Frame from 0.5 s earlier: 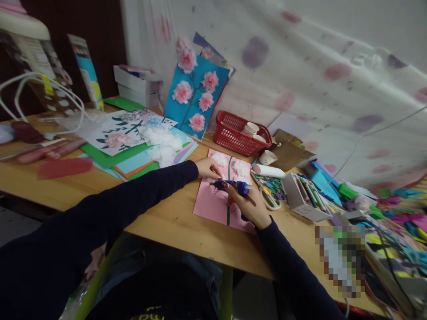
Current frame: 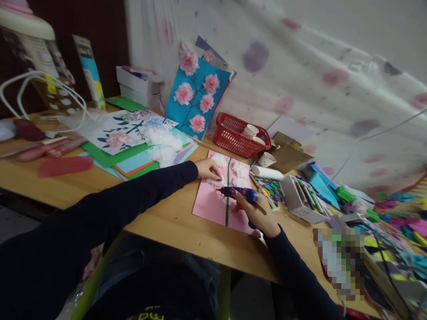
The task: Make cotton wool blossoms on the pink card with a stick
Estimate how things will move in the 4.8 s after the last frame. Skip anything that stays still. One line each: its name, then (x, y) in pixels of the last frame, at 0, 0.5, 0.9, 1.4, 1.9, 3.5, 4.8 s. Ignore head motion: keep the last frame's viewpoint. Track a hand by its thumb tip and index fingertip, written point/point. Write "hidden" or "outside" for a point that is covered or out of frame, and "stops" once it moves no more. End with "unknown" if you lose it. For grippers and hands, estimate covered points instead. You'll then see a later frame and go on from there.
blue hot glue gun: (243, 194) (244, 194) (246, 193) (249, 191) (315, 218) (319, 241) (319, 241)
wooden craft stick: (258, 206) (259, 207) (258, 206) (264, 203) hidden (421, 296) (300, 196)
left hand: (220, 182)/(222, 179) (220, 181)/(220, 179) (220, 181)/(220, 179) (220, 181)/(220, 179) (220, 180)/(218, 178) (219, 178)/(218, 176) (229, 188)/(227, 187)
right hand: (234, 192)/(236, 208) (235, 191)/(237, 209) (237, 191)/(239, 206) (240, 188)/(239, 204) (315, 213)/(293, 223) outside/(357, 239) (295, 179)/(282, 197)

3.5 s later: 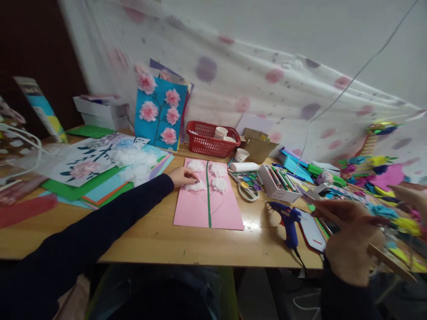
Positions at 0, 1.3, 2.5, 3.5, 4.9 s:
wooden craft stick: (357, 236) (267, 180) (254, 193) (238, 176) (313, 161)
left hand: (197, 183)/(197, 181) (208, 190)/(206, 189) (240, 208)/(238, 209) (259, 150)/(258, 162) (277, 151)/(275, 153)
right hand: (361, 214)/(312, 205) (259, 166)/(254, 185) (250, 177)/(252, 192) (236, 172)/(231, 180) (306, 150)/(295, 151)

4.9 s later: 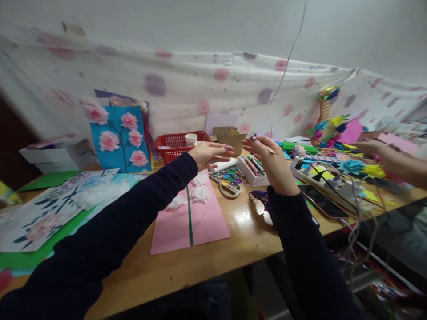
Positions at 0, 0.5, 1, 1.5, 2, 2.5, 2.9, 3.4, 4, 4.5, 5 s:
wooden craft stick: (263, 147) (235, 171) (255, 156) (255, 156) (282, 171) (252, 181) (241, 194) (266, 187) (272, 194) (268, 199) (254, 198)
left hand: (232, 147)/(233, 149) (211, 121)/(218, 119) (181, 156)/(182, 153) (235, 176)/(234, 169) (230, 176)/(233, 180) (225, 176)/(233, 171) (231, 186)/(240, 179) (214, 183)/(226, 180) (235, 199)/(235, 183) (231, 192)/(230, 195) (242, 188)/(234, 187)
right hand: (252, 139)/(247, 142) (218, 167)/(216, 167) (241, 148)/(239, 152) (242, 153)/(234, 153) (255, 169)/(257, 174) (231, 188)/(236, 175) (226, 189)/(225, 184) (243, 179)/(243, 181) (246, 185)/(246, 186) (244, 191)/(240, 185) (229, 194)/(227, 190)

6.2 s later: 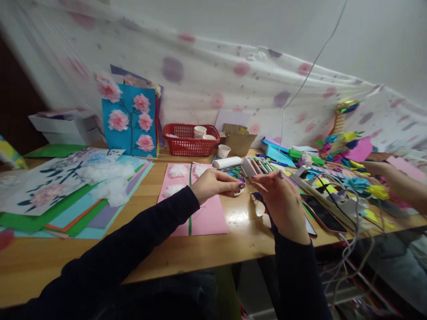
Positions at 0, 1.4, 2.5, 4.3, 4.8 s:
wooden craft stick: (275, 181) (272, 196) (287, 192) hidden hidden
left hand: (245, 187)/(243, 186) (233, 172)/(231, 169) (183, 157)/(185, 142) (301, 195)/(312, 195) (281, 183)/(259, 189)
right hand: (276, 174)/(266, 180) (249, 182)/(246, 182) (264, 180)/(269, 178) unknown

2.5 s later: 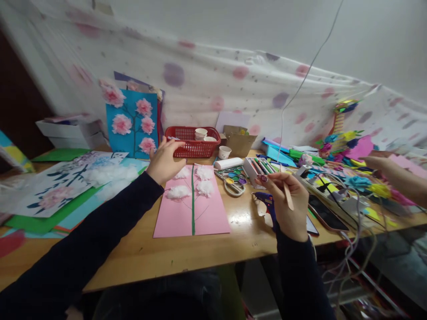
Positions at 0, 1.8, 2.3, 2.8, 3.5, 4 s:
wooden craft stick: (287, 191) hidden hidden (298, 185) (210, 202) (214, 212)
left hand: (185, 159)/(187, 144) (301, 194)/(311, 193) (282, 182)/(260, 189) (177, 154)/(161, 153) (184, 201)/(162, 196) (187, 213)/(187, 199)

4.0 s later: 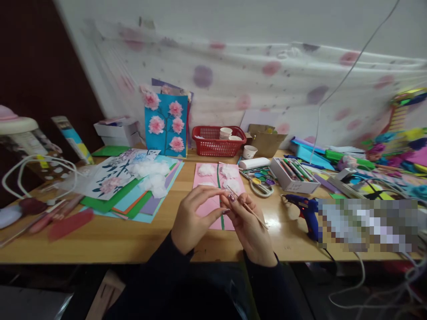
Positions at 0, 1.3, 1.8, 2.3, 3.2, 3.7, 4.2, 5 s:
wooden craft stick: (250, 209) hidden hidden (277, 190) (225, 180) (220, 184) (220, 180) (223, 182)
left hand: (223, 207)/(223, 194) (300, 246)/(298, 252) (134, 187)/(138, 183) (157, 182)/(154, 183) (206, 179)/(206, 170) (204, 182)/(202, 174) (204, 182)/(204, 175) (208, 185)/(205, 175)

